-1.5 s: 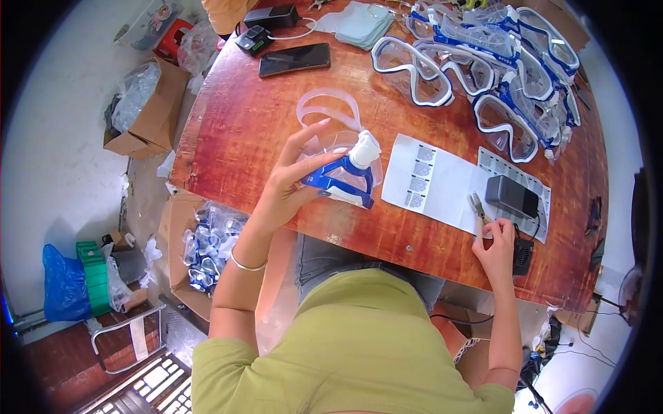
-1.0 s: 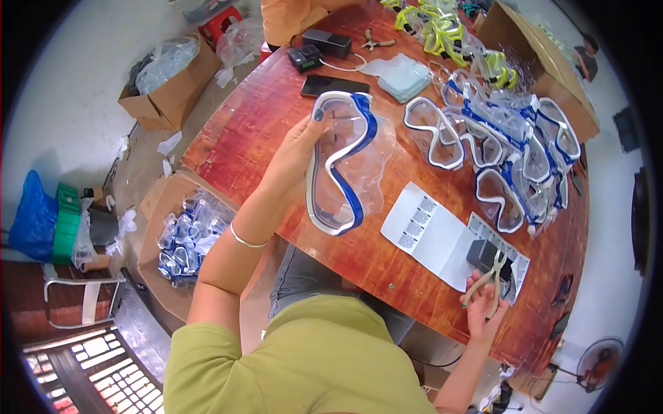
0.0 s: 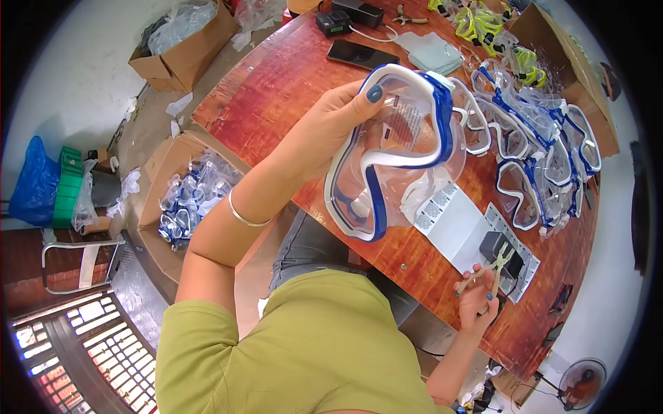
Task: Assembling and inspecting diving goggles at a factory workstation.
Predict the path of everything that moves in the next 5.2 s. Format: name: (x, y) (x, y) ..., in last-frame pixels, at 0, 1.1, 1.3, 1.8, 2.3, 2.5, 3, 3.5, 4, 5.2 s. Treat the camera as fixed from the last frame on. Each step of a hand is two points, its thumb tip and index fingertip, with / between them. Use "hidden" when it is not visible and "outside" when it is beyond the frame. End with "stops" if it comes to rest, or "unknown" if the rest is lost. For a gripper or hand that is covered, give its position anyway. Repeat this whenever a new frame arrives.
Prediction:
blue and white diving mask: (392, 151) (410, 136) (412, 130) (461, 161) (474, 162) (493, 141) (509, 200) (498, 195) (451, 262) (517, 177)
beige-handled pliers: (494, 271) (443, 253) (435, 240) (443, 257) (451, 266) (468, 268) (470, 277) stops
left hand: (378, 86)/(399, 99) (377, 95)/(387, 99) (391, 101)/(389, 78) (457, 129)/(451, 83) (466, 131)/(464, 83) (485, 101)/(471, 60) (517, 152)/(522, 133) (507, 211)/(488, 144) (460, 262)/(489, 212) outside
right hand: (493, 297)/(489, 273) (437, 304)/(415, 269) (430, 284)/(411, 251) (450, 296)/(423, 274) (470, 306)/(430, 285) (457, 295)/(452, 278) (487, 283)/(500, 275) (474, 248)/(490, 249) (483, 265)/(495, 239) (528, 222)/(523, 228)

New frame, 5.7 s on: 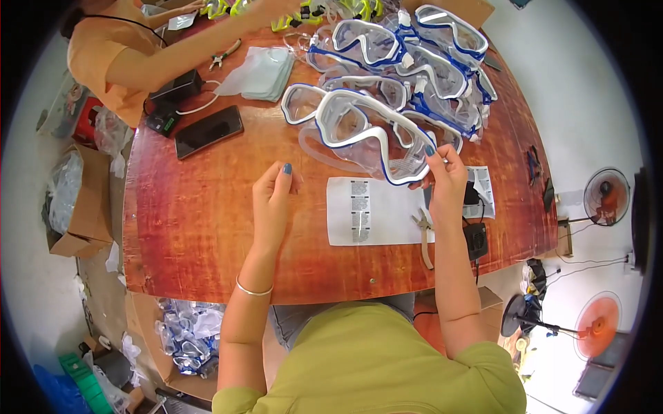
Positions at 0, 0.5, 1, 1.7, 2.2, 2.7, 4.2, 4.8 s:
blue and white diving mask: (374, 135) (351, 142) (323, 164) (314, 163) (304, 141) (305, 143) (301, 146) (353, 93)
left hand: (287, 167)/(295, 189) (285, 180)/(293, 197) (297, 196)/(250, 147) (297, 194)/(239, 153) (282, 170)/(238, 138) (276, 174)/(239, 139) (269, 184)/(237, 139) (297, 184)/(304, 157)
right hand: (428, 153)/(429, 163) (412, 146)/(414, 155) (388, 150)/(394, 160) (375, 142)/(383, 155) (366, 132)/(363, 136) (355, 143)/(358, 143) (358, 138)/(356, 149) (401, 105)/(400, 114)

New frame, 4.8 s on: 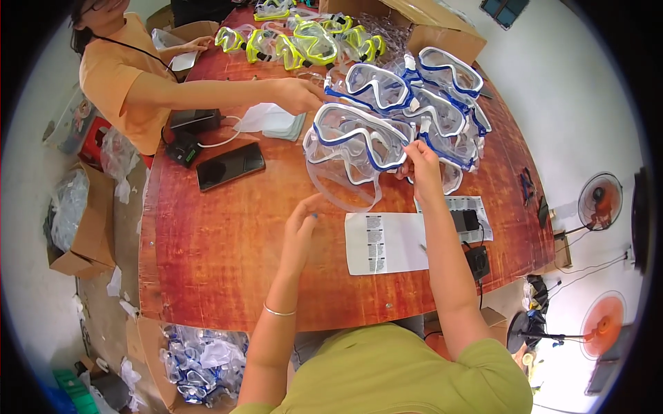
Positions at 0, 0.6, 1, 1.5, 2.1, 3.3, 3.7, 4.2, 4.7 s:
blue and white diving mask: (363, 137) (395, 105) (357, 107) (351, 107) (352, 106) (357, 111) (357, 118) stops
left hand: (315, 220)/(320, 196) (309, 214)/(317, 196) (305, 212)/(314, 199) (305, 208)/(316, 198) (307, 210)/(318, 200) (306, 207)/(317, 196) (307, 213)/(317, 200) (308, 211)/(317, 202) (290, 207)/(299, 196)
right hand: (405, 146)/(405, 154) (455, 125)/(448, 122) (391, 122)/(397, 131) (381, 129)/(391, 142) (380, 128)/(392, 138) (387, 132)/(395, 152) (395, 160)/(399, 169) unknown

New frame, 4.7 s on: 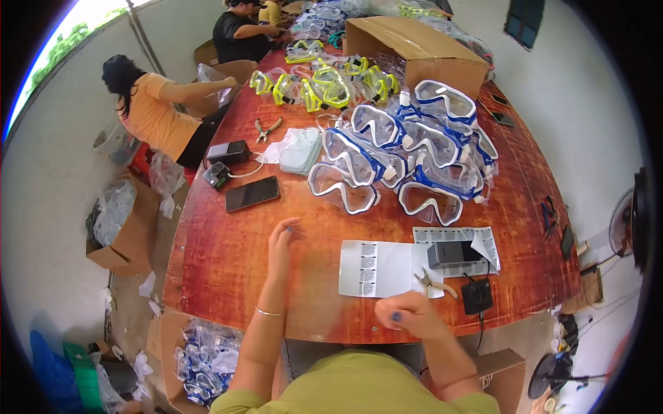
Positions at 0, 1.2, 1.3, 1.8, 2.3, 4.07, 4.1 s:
blue and white diving mask: hidden (174, 402) (174, 402) (184, 401) (185, 403) (296, 276) (294, 276)
left hand: (289, 233)/(298, 224) (196, 401)/(199, 402) (193, 409)/(194, 412) (185, 410)/(194, 412) (199, 409)/(197, 408) (284, 329)/(239, 266) (283, 330)/(239, 266)
right hand: (384, 324)/(398, 332) (198, 312)/(197, 309) (214, 302)/(215, 300) (411, 250)/(403, 242) (225, 336)/(228, 331) (358, 242)/(361, 256) (355, 241)/(359, 255)

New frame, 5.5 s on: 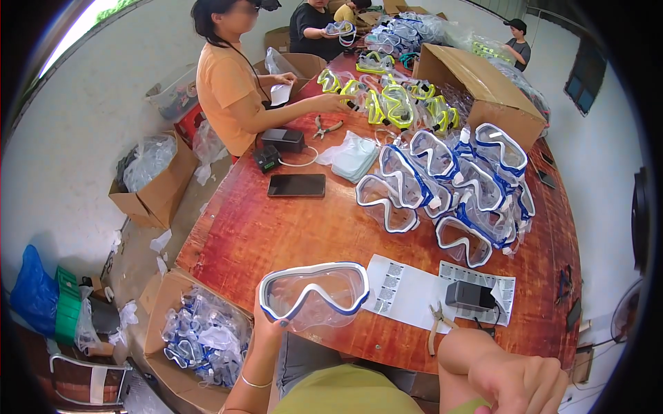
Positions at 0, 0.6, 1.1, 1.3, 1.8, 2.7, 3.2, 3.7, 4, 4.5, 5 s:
blue and white diving mask: (314, 293) (312, 292) (310, 292) (313, 292) (314, 293) (321, 302) (319, 301) (338, 300) (342, 279) (348, 273) (340, 279)
left hand: (289, 320)/(272, 279) (289, 319)/(273, 280) (288, 317)/(272, 280) (290, 316)/(274, 280) (292, 320)/(275, 281) (299, 327)/(279, 290) (299, 329)/(274, 286) (336, 348)/(274, 292) (342, 329)/(277, 260) (348, 327)/(294, 255) (336, 326)/(288, 258)

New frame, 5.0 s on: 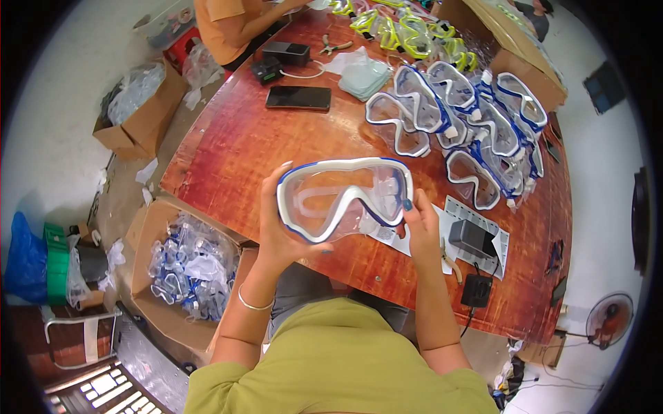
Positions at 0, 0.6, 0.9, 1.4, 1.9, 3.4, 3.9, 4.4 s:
blue and white diving mask: (346, 197) (327, 176) (326, 175) (346, 196) (369, 184) (358, 165) (364, 182) (358, 228)
left hand: (338, 254)/(287, 166) (316, 218)/(270, 155) (316, 213)/(271, 154) (339, 252)/(282, 176) (335, 219)/(304, 170) (373, 207)/(306, 116) (344, 214)/(287, 125) (352, 217)/(349, 202)
right hand: (405, 203)/(402, 211) (425, 167)/(416, 163) (400, 181)/(390, 189) (399, 180)/(404, 172) (431, 184)/(436, 173) (415, 189)/(392, 183) (443, 199)/(426, 213) (430, 201)/(432, 211)

